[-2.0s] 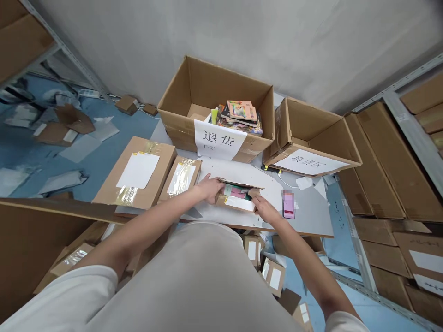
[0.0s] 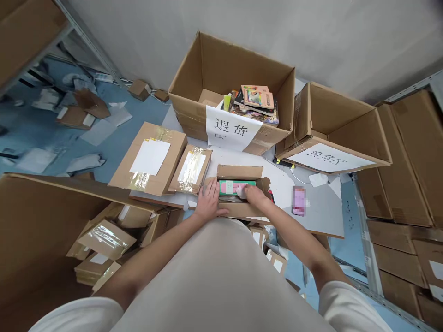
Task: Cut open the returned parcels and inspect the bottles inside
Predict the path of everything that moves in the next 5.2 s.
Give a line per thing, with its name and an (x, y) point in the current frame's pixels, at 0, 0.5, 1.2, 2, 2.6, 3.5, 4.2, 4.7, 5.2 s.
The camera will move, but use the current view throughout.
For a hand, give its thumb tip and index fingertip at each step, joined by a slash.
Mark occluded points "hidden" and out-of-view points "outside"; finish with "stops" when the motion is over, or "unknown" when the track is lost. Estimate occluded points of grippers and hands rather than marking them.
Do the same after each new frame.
small brown cardboard mailer box: (239, 191) (237, 189) (236, 188) (247, 163) (252, 159) stops
green and white product box: (235, 188) (235, 190) (241, 190) (258, 200) (242, 202) (243, 198) (241, 205) (237, 203) (258, 199)
cream-white bottle: hidden hidden hidden hidden hidden hidden (242, 203) (255, 200) (256, 173)
left hand: (228, 208)/(219, 183) (229, 209)/(219, 182) (229, 209)/(221, 181) (235, 173)/(238, 162) (236, 212)/(239, 192) (236, 209)/(239, 186) (241, 214)/(244, 194) (243, 214)/(244, 191) (243, 201)/(239, 183)
right hand: (247, 196)/(243, 194) (250, 189)/(245, 184) (240, 198)/(244, 187) (270, 213)/(273, 200) (261, 205)/(260, 193) (251, 210)/(245, 201) (240, 208)/(248, 199) (263, 205)/(266, 195) (283, 152)/(276, 149)

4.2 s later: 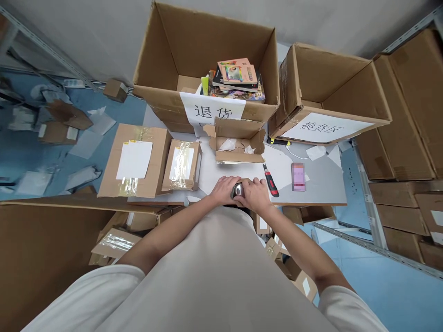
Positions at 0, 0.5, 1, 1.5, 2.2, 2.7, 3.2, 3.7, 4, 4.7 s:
green and white product box: (239, 192) (235, 191) (253, 184) (253, 184) (253, 184) (253, 184) (253, 184) (253, 184) (253, 184) (240, 194)
cream-white bottle: (239, 190) (248, 186) (244, 158) (239, 160) (242, 160) (244, 163) (251, 160) (246, 161) (244, 162) (267, 169)
left hand: (240, 201)/(241, 181) (242, 201)/(240, 178) (236, 189)/(231, 171) (221, 181)/(236, 180) (240, 191)/(232, 173) (239, 189)/(235, 175) (241, 189)/(236, 172) (228, 185)/(231, 176) (222, 176)/(241, 180) (233, 175)/(244, 183)
right hand: (237, 196)/(245, 185) (257, 189)/(258, 178) (267, 129)/(261, 127) (264, 132)/(252, 128) (257, 139)/(258, 133) (260, 140)/(257, 131) (260, 136)/(261, 128) (265, 142)/(263, 129) (266, 141)/(264, 132) (298, 165)/(298, 147)

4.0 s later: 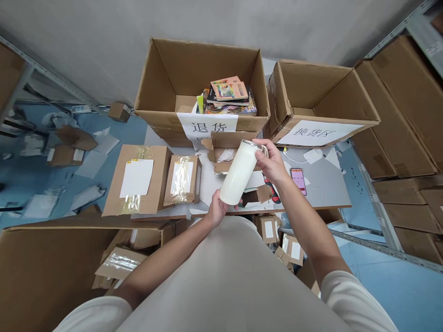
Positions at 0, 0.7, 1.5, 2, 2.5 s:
green and white product box: (250, 192) (239, 204) (242, 199) (239, 200) (236, 195)
cream-white bottle: (239, 173) (260, 179) (269, 194) (260, 189) (248, 195)
left hand: (220, 188)/(239, 190) (230, 186)/(242, 192) (244, 199)/(246, 196) (243, 216)/(242, 191) (243, 206)/(236, 185)
right hand: (257, 153)/(255, 144) (287, 173)/(287, 156) (288, 193)/(294, 180) (276, 189)/(285, 180) (253, 204)/(260, 185)

